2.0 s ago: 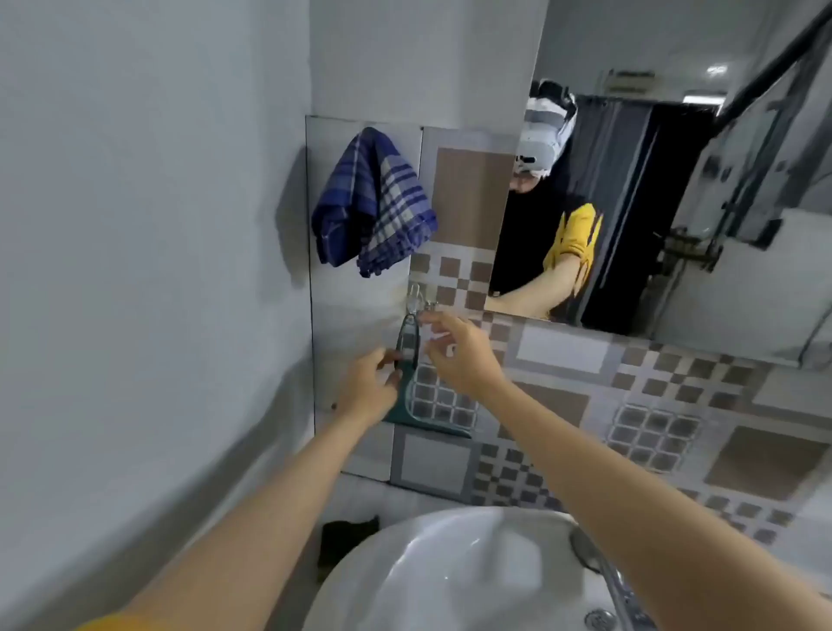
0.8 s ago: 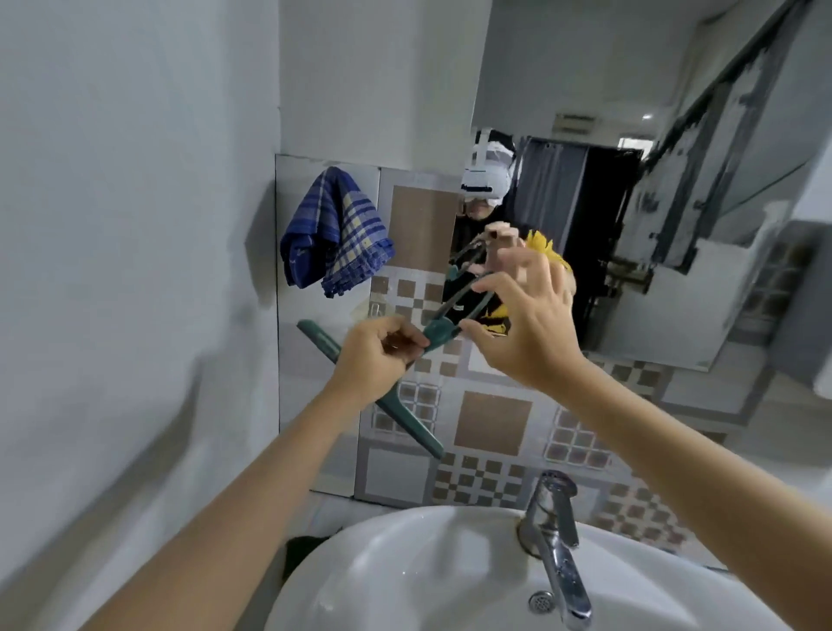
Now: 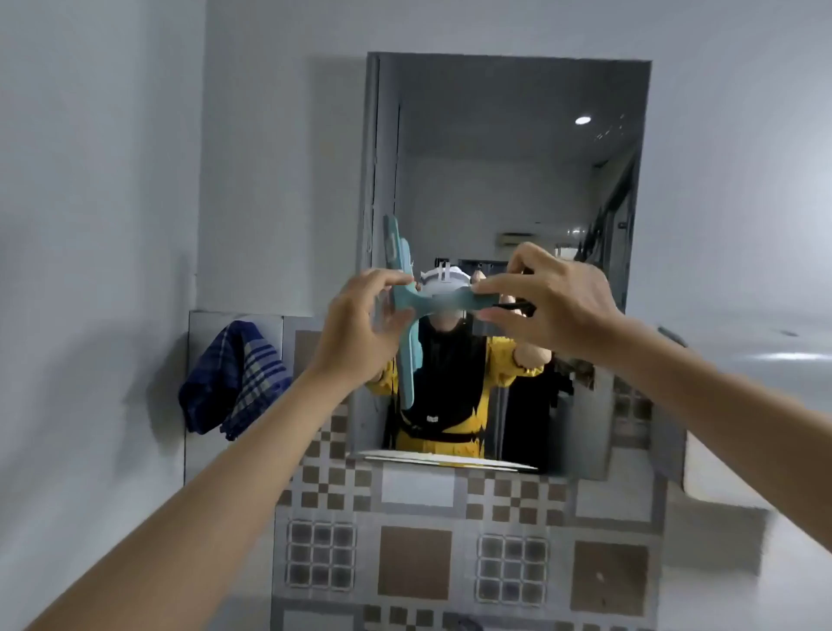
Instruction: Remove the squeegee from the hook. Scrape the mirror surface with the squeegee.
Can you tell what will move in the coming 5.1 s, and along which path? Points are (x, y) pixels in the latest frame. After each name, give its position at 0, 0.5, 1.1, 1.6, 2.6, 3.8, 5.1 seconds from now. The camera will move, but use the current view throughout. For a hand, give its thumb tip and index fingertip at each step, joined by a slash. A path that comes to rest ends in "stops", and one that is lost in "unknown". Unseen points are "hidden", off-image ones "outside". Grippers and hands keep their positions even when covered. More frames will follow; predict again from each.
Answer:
teal squeegee: (429, 301) (401, 122) (395, 121) (508, 115) (616, 142) (418, 196) (474, 240)
left hand: (415, 310)/(413, 279) (366, 319)/(355, 248) (360, 324)/(357, 257) (357, 327)/(356, 255) (355, 330)/(356, 259) (358, 325)/(357, 260) (363, 363)/(350, 300)
right hand: (481, 319)/(477, 292) (439, 115)/(434, 95) (434, 116)/(430, 102) (547, 123)/(546, 106) (646, 172)/(657, 166) (412, 207)/(423, 215) (505, 281)/(517, 258)

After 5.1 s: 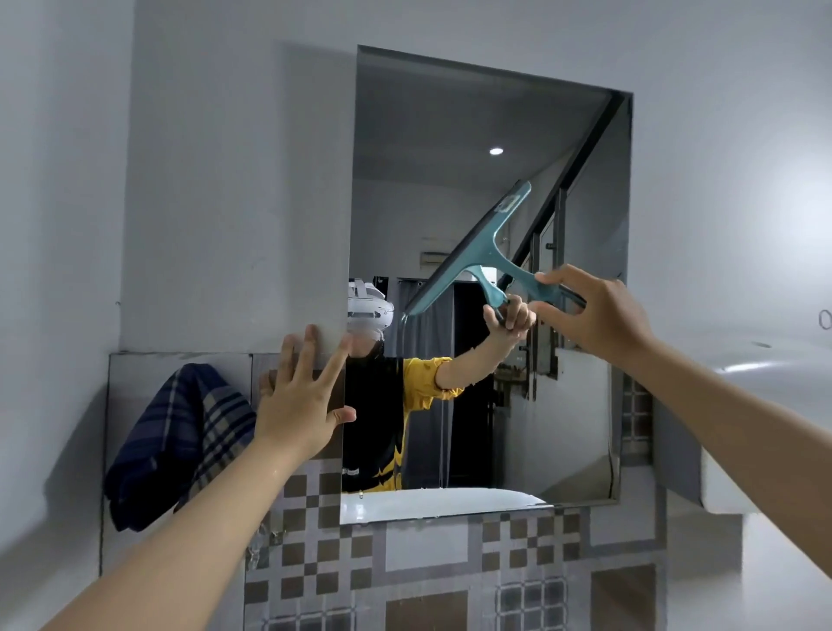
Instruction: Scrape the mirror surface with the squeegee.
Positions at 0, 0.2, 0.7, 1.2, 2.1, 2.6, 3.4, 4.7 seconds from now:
teal squeegee: (497, 260) (561, 276) (591, 305) (578, 320) (427, 324) (414, 345) (475, 343) (594, 413)
left hand: (359, 408)/(343, 332) (358, 407)/(342, 332) (355, 409)/(343, 333) (357, 408)/(342, 332) (351, 455)/(341, 367) (353, 459)/(341, 375) (357, 454)/(343, 387) (350, 459)/(340, 389)
right hand: (533, 306)/(539, 280) (593, 322)/(602, 301) (607, 351)/(618, 337) (578, 356)/(594, 356) (393, 345)/(406, 355) (408, 396)/(424, 384) (505, 398)/(512, 367) (608, 467)/(625, 459)

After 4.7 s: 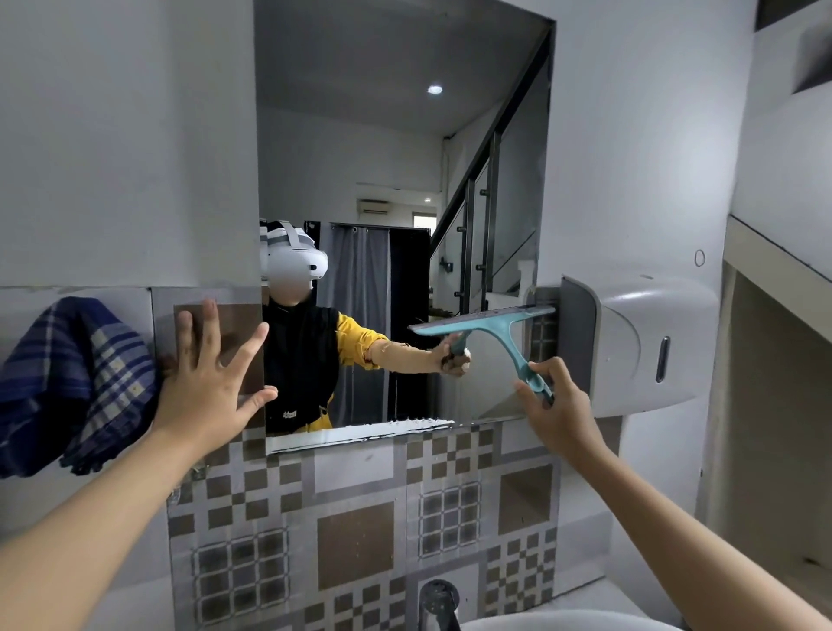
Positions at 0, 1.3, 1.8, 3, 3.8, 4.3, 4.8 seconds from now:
teal squeegee: (504, 338) (363, 364) (314, 392) (390, 405) (482, 426) (507, 441) (472, 443)
left hand: (272, 394)/(258, 325) (272, 441)/(261, 352) (268, 448)/(251, 373) (248, 458)/(225, 397) stops
right hand: (514, 384)/(528, 376) (330, 399)/(347, 406) (291, 454)/(309, 442) (413, 467)/(423, 433) (502, 485)/(511, 466) (516, 490)/(526, 484) (485, 478)/(490, 489)

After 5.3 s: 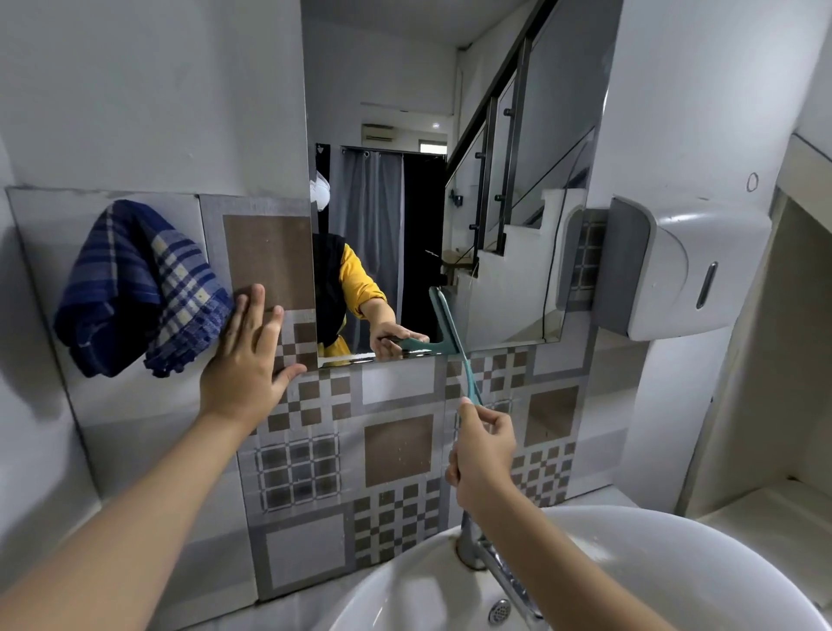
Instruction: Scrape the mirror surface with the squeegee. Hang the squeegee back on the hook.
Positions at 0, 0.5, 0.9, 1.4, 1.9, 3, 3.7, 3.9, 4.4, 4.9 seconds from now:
teal squeegee: (464, 362) (421, 381) (392, 391) (408, 419) (382, 456) (316, 484) (256, 520) (258, 520) (250, 487) (249, 492)
left hand: (299, 369)/(274, 312) (297, 371)/(275, 309) (282, 381)/(275, 311) (284, 381)/(274, 310) (367, 403)/(370, 363) (317, 483)/(319, 454) (250, 514)/(239, 495) (248, 517)/(244, 502) (234, 468)/(221, 446) (109, 247)/(106, 227)
right hand: (467, 399)/(469, 409) (402, 414)/(409, 423) (370, 441)/(378, 447) (393, 469)/(405, 467) (413, 522)/(420, 491) (337, 411)/(354, 345) (242, 454)/(244, 396) (243, 456)/(247, 400) (230, 392)/(234, 372) (183, 252)/(200, 229)

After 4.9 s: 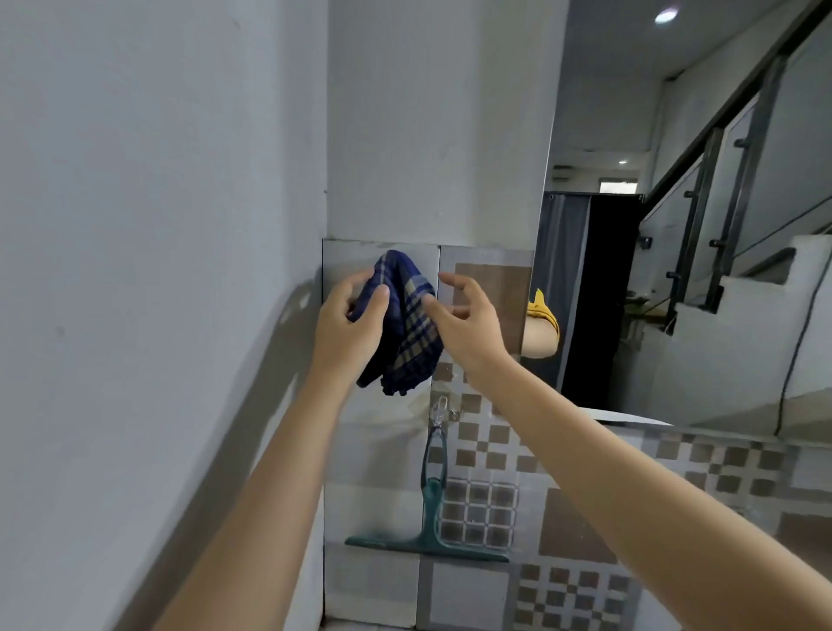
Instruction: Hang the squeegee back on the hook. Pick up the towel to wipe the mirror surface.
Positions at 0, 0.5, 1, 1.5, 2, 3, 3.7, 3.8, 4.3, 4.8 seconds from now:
blue plaid towel: (397, 323) (398, 292) (502, 312) (660, 344) (777, 386) outside outside outside (655, 1) outside
left hand: (384, 286)/(381, 270) (368, 257)/(381, 230) (455, 219)/(463, 209) (622, 253)/(686, 211) (709, 278)/outside (628, 151)/(562, 93) (600, 156)/(560, 103) (596, 156)/(560, 102) (586, 163)/(552, 111) (599, 232)/(565, 176)
right hand: (428, 294)/(439, 274) (409, 256)/(408, 231) (516, 251)/(498, 215) (763, 280)/(741, 236) outside outside outside outside (635, 12)/outside outside

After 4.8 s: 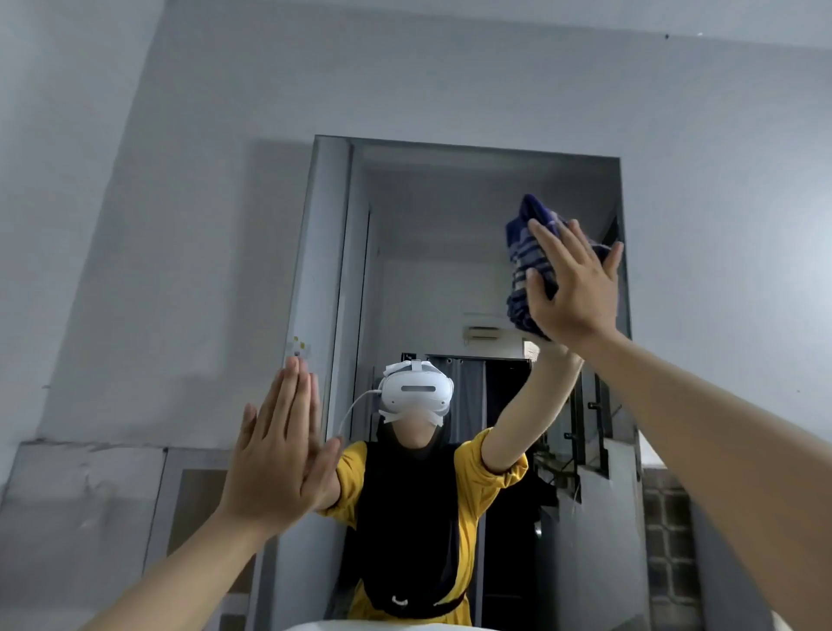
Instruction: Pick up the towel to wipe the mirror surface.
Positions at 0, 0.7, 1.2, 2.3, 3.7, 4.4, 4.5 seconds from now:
blue plaid towel: (553, 267) (500, 307) (324, 299) (556, 355) (393, 444) (604, 454) (600, 470)
left hand: (335, 434)/(306, 375) (335, 435)/(306, 375) (274, 487)/(273, 429) (271, 494)/(275, 433) (264, 572)/(263, 502) stops
right hand: (532, 269)/(534, 222) (479, 300)/(507, 253) (292, 305)/(302, 253) (535, 358)/(545, 313) (365, 464)/(345, 414) (586, 454)/(614, 413) (583, 469)/(615, 428)

